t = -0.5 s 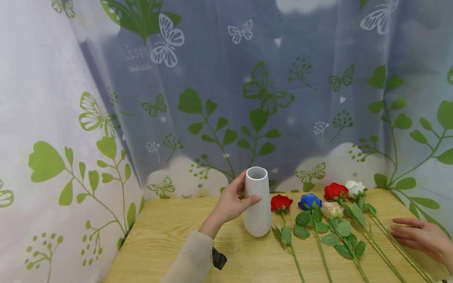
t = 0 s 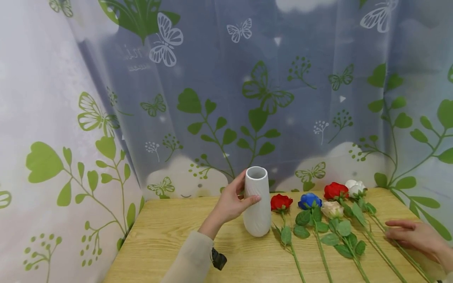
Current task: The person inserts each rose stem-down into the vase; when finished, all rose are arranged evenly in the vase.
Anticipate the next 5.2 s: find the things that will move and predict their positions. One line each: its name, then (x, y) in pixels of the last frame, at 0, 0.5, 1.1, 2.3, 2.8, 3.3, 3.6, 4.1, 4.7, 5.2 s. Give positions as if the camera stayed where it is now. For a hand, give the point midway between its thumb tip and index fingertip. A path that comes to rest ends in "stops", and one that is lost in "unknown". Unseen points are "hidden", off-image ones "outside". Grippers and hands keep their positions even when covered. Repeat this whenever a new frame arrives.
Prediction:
white rose: (367, 207) (368, 207) (369, 187) (329, 145) (336, 129) (340, 123) (324, 120) (306, 116) (303, 116) (295, 114)
right hand: (375, 223) (373, 223) (370, 201) (319, 175) (313, 156) (304, 143) (292, 145) (281, 145) (277, 146) (270, 148)

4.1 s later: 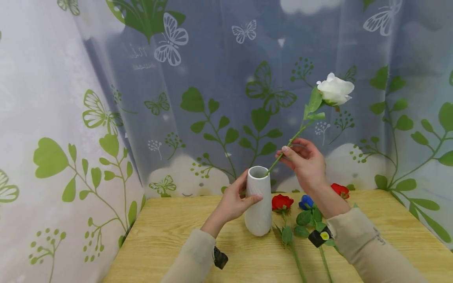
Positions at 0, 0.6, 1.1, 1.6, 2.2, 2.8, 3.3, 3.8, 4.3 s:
white rose: (309, 117) (305, 116) (298, 115) (282, 124) (276, 158) (259, 169) stops
right hand: (284, 145) (280, 146) (273, 148) (265, 159) (260, 168) (272, 175) (298, 180) (330, 189) (354, 204)

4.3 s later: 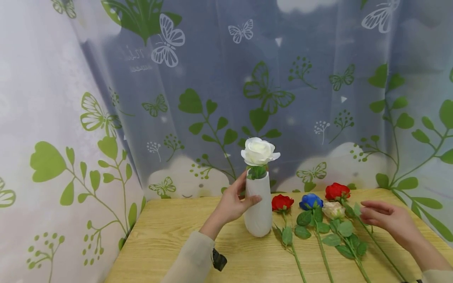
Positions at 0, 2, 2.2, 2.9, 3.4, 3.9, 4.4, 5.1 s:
large red rose: (354, 213) hidden (365, 192) (364, 172) (362, 151) (347, 136) (339, 121) (312, 110)

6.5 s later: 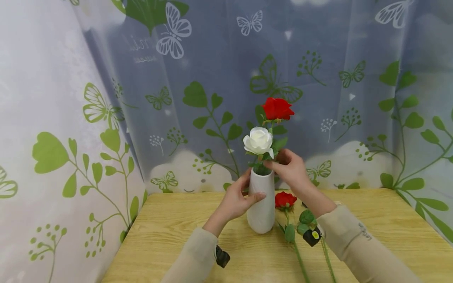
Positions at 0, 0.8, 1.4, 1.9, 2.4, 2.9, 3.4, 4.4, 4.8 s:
large red rose: (273, 135) (268, 134) (266, 142) (268, 147) stops
right hand: (266, 158) (264, 153) (261, 163) (271, 159) (302, 167) (330, 187) (341, 210) (346, 231) (342, 231)

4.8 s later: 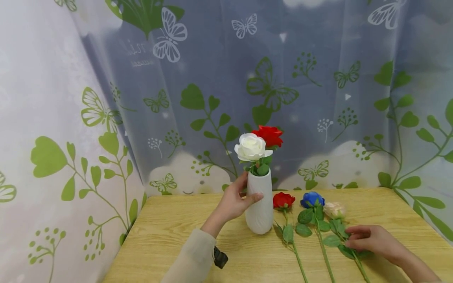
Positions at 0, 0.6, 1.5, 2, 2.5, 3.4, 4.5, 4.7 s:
peach rose: (342, 231) (341, 232) (336, 228) (339, 218) (331, 202) (318, 168) (329, 135) (322, 135)
right hand: (341, 231) (341, 229) (335, 227) (333, 214) (327, 199) (317, 165) (320, 134) (313, 136)

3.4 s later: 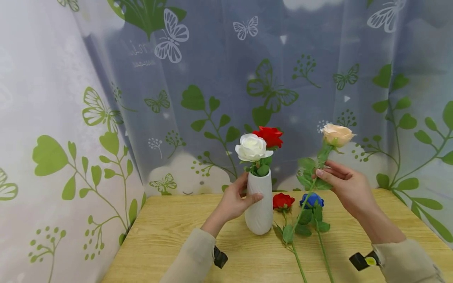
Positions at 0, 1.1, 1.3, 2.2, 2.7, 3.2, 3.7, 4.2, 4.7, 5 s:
peach rose: (319, 167) (330, 135) (323, 135) (281, 149) (275, 155) (272, 158) stops
right hand: (316, 165) (320, 135) (313, 137) (275, 153) (270, 160) (266, 165) (268, 161) (267, 162) (268, 164) (279, 169)

